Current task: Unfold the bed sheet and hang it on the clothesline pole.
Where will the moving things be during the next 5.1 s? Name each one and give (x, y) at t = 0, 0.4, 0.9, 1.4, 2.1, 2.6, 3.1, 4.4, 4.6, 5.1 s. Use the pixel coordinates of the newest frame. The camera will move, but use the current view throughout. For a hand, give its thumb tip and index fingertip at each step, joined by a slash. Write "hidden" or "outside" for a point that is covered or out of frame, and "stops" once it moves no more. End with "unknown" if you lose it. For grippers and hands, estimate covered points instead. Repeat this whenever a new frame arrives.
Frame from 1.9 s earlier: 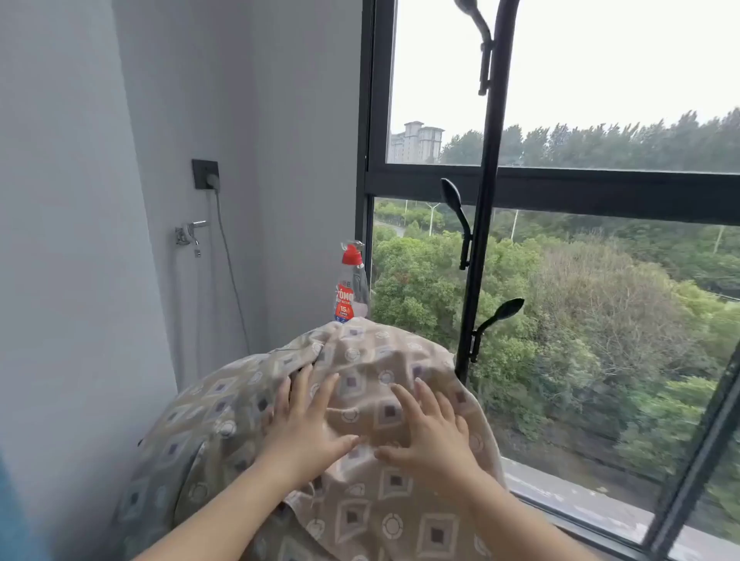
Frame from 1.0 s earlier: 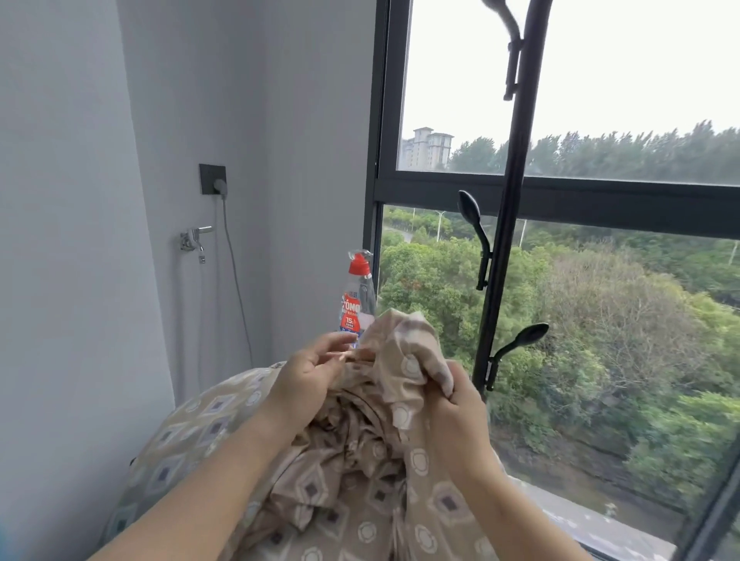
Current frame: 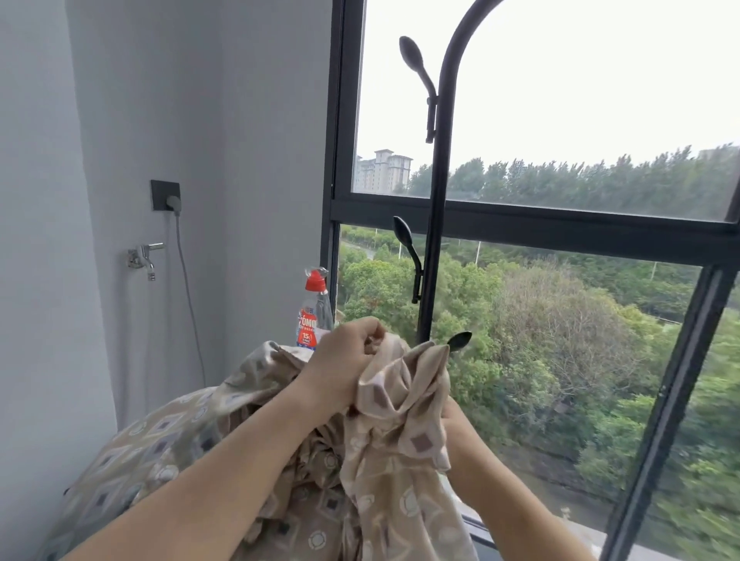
beige patterned bed sheet: (358, 463) (369, 433) (401, 342) (413, 327) (422, 313) (458, 299) (454, 303) (434, 313) (446, 304) (344, 432)
left hand: (390, 343)/(392, 350) (363, 379)/(368, 357) (370, 233)/(390, 225) (443, 253)/(430, 163) (415, 158)/(405, 160) (372, 108)/(388, 135) (464, 80)/(440, 93) (401, 239)/(394, 234) (348, 181)/(366, 186) (326, 285)/(343, 283)
right hand: (397, 399)/(396, 388) (429, 354)/(424, 336) (444, 271)/(440, 261) (435, 259)/(432, 244) (518, 231)/(517, 231) (599, 152)/(594, 165) (535, 166)/(527, 187) (566, 162)/(572, 159) (588, 156)/(588, 157) (374, 378)/(362, 354)

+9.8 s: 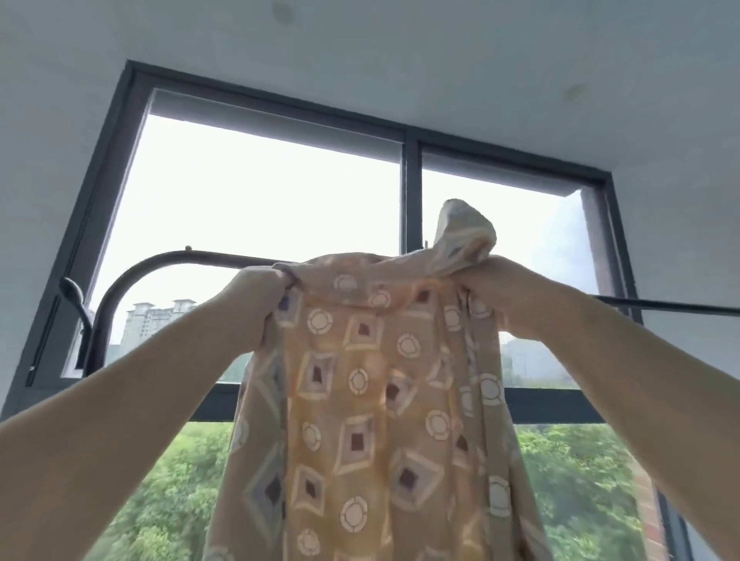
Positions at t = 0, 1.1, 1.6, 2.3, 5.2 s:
beige patterned bed sheet: (376, 411) (387, 426) (379, 427) (397, 363) (352, 466)
right hand: (433, 283)/(429, 290) (418, 284)/(418, 294) (387, 322)/(389, 322) (446, 172)/(440, 200) (450, 461)/(441, 482)

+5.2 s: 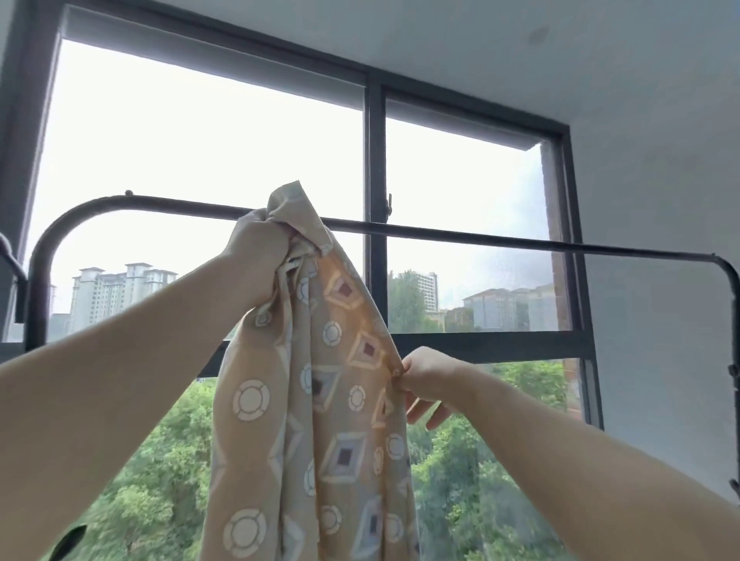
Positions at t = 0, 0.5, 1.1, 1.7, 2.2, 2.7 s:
beige patterned bed sheet: (314, 399) (340, 375) (340, 390) (327, 393) (309, 402) (296, 440)
right hand: (404, 388)/(396, 406) (406, 224)/(408, 244) (352, 258)/(364, 267) (364, 350)/(373, 353) (355, 376)/(350, 381) (329, 501)/(326, 498)

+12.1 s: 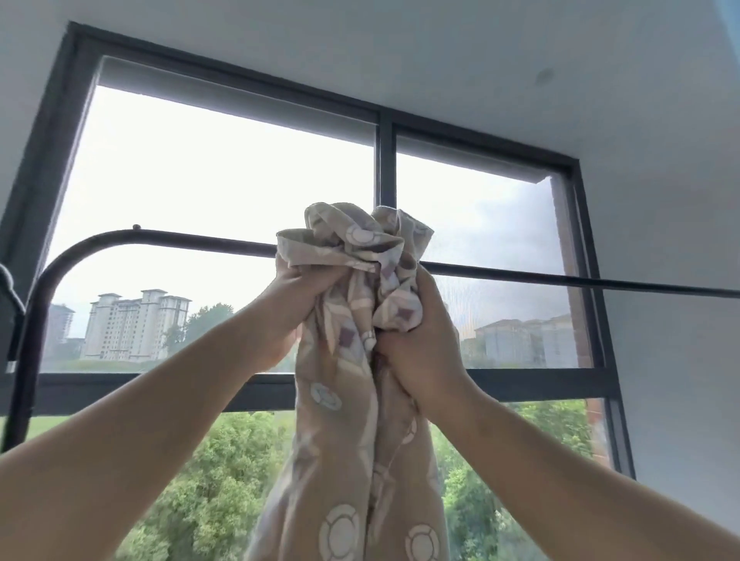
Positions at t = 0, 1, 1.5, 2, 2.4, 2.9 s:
beige patterned bed sheet: (361, 399) hidden hidden (346, 343) (347, 359) (332, 374)

